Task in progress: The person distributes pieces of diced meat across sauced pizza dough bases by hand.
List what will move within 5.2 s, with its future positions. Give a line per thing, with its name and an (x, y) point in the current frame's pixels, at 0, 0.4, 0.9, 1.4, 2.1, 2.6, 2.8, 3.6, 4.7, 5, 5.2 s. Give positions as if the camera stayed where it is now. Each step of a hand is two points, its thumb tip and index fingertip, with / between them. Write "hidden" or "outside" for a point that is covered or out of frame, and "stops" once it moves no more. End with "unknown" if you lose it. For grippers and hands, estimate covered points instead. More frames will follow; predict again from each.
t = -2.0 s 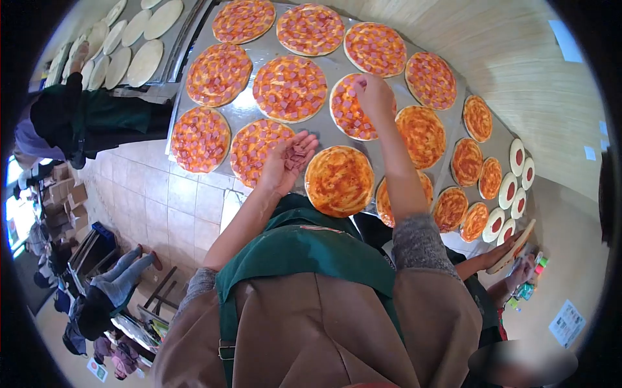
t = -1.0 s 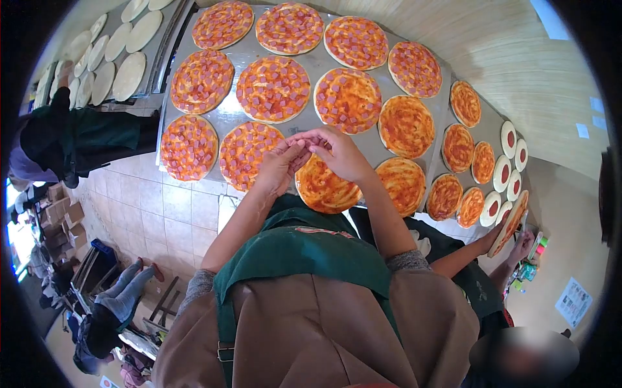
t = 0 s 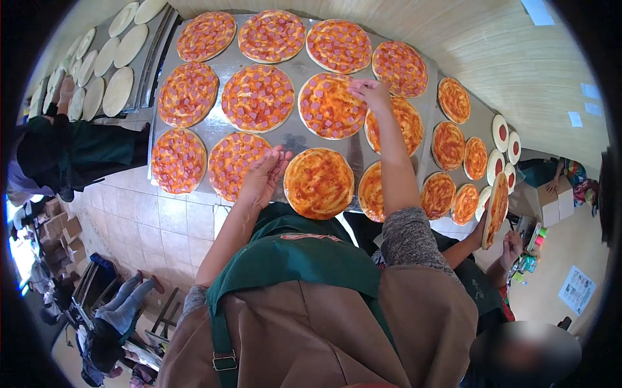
handful of diced pink meat: (276, 167) (275, 165) (274, 166) (278, 165) (282, 160) (288, 158) (289, 161) (292, 161) (285, 160) (293, 158) (294, 158)
left hand: (274, 153)/(281, 149) (272, 153)/(280, 148) (271, 154)/(278, 148) (277, 155)/(283, 148) (277, 149)/(286, 144) (286, 150)/(292, 144) (287, 153)/(293, 149) (290, 154)/(296, 151) (284, 153)/(290, 149) (291, 153)/(295, 148) (293, 155)/(296, 150)
right hand: (356, 82)/(352, 82) (338, 84)/(342, 85) (357, 82)/(356, 80) (353, 82)/(353, 80) (314, 111)/(318, 108) (297, 147)/(301, 145) (298, 149)/(301, 147) (354, 95)/(358, 97) (302, 138)/(302, 132) (298, 151)/(298, 145) (317, 134)/(316, 131)

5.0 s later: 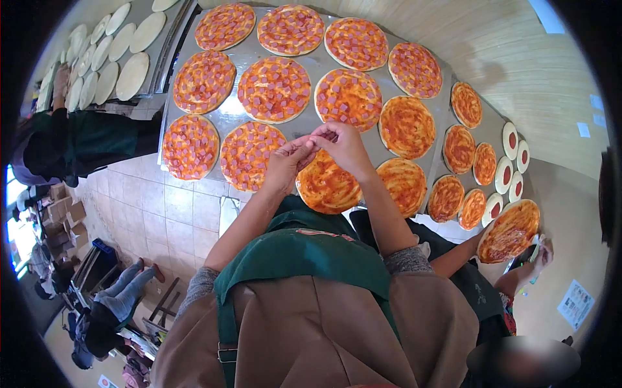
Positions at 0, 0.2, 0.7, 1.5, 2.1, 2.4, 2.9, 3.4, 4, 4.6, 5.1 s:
handful of diced pink meat: (308, 148) (310, 149) (312, 148) (311, 150) (313, 149) (308, 148) (300, 152) (294, 150) stops
left hand: (307, 143)/(311, 139) (309, 146)/(312, 141) (313, 144)/(317, 140) (308, 136)/(321, 133) (310, 132)/(323, 129) (304, 132)/(318, 130) (296, 136)/(309, 134) (289, 136)/(301, 133) stops
right hand: (314, 141)/(314, 136) (334, 126)/(332, 124) (357, 109)/(358, 109) (346, 96)/(350, 96) (319, 140)/(322, 134) (358, 108)/(359, 105) (360, 90)/(359, 88) (355, 82)/(359, 78) (362, 82)/(362, 83) (358, 88)/(363, 82) (371, 92)/(369, 89)

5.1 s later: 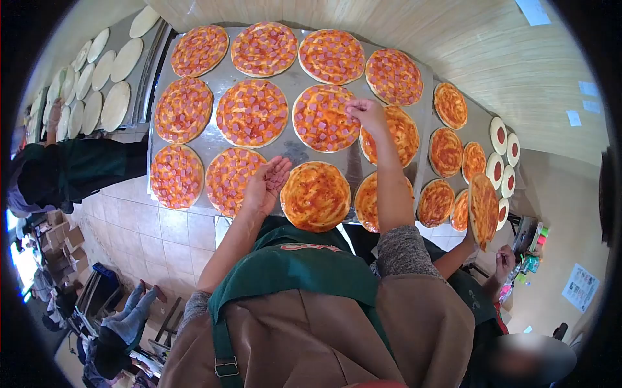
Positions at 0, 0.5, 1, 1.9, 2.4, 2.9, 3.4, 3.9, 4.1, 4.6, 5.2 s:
handful of diced pink meat: (275, 177) (274, 179) (272, 182) (280, 183) (285, 180) (280, 185) (282, 177) (288, 176) (290, 179) (282, 178) (282, 188)
right hand: (348, 107)/(346, 104) (347, 115)/(346, 113) (345, 113)/(349, 112) (284, 179)/(286, 174) (296, 171)/(295, 168) (332, 117)/(335, 116) (295, 158)/(294, 153) (296, 169)/(293, 170) (301, 173)/(300, 176) (334, 111)/(336, 110) (334, 125)/(337, 127)

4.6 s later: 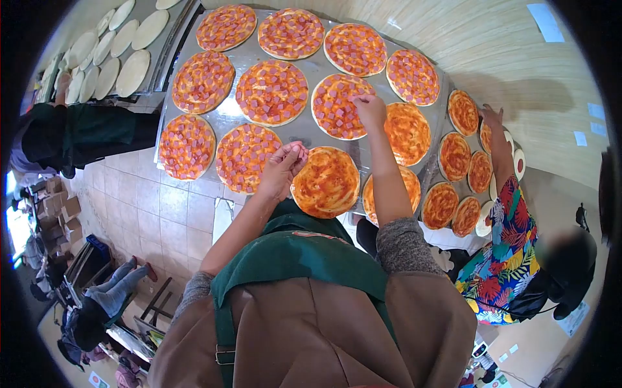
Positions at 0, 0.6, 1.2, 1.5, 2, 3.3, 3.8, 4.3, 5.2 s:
handful of diced pink meat: (298, 154) (296, 164) (301, 209) (291, 217) (287, 220) (272, 221) (280, 221) (272, 217) (267, 215)
left hand: (294, 148)/(300, 146) (293, 156)/(302, 152) (298, 205)/(306, 201) (285, 212)/(294, 206) (286, 215)/(293, 209) (274, 211)/(285, 207) (279, 212)/(291, 210) (273, 206)/(283, 203) (265, 205)/(275, 200)
right hand: (354, 99)/(355, 100) (355, 109)/(357, 113) (311, 211)/(315, 208) (300, 218)/(301, 214) (295, 225)/(300, 221) (311, 210)/(314, 208) (287, 216)/(290, 211) (303, 203)/(305, 199) (298, 193)/(299, 194)

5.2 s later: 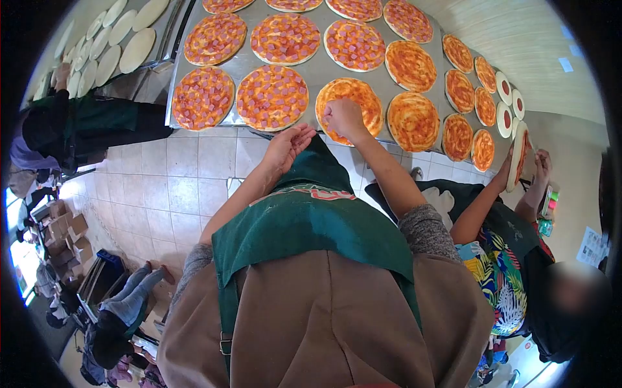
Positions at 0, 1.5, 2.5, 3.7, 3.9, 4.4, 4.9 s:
left hand: (297, 127)/(306, 125) (305, 126)/(307, 122) (290, 125)/(294, 126) (287, 123)/(292, 124) (284, 120)/(293, 123) (281, 108)/(308, 112) (294, 108)/(319, 114)
right hand: (328, 116)/(328, 118) (314, 120)/(310, 121) (325, 94)/(326, 93) (334, 82)/(340, 81) (339, 77)/(341, 77) (322, 87)/(324, 84) (317, 123)/(318, 118)

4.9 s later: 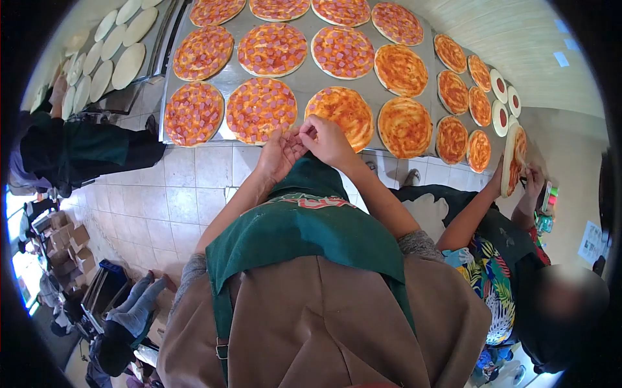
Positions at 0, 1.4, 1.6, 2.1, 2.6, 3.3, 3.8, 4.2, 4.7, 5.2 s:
handful of diced pink meat: (293, 146) (297, 157) (294, 157) (292, 157) (295, 158) (294, 159) (293, 160) (292, 159) (293, 158) (298, 157)
left hand: (280, 123)/(306, 127) (293, 137)/(309, 141) (290, 138)/(306, 141) (287, 138)/(303, 140) (290, 140)/(306, 143) (288, 142)/(304, 143) (287, 143)/(303, 144) (286, 141)/(302, 144) (286, 139)/(304, 142) (283, 132)/(313, 139)
right hand: (303, 138)/(304, 133) (340, 144)/(348, 145) (332, 145)/(342, 144) (371, 146)/(367, 142) (366, 147)/(364, 147) (370, 141)/(371, 139) (369, 136)/(373, 134) (379, 129)/(382, 126) (373, 124)/(376, 121) (342, 130)/(343, 127)

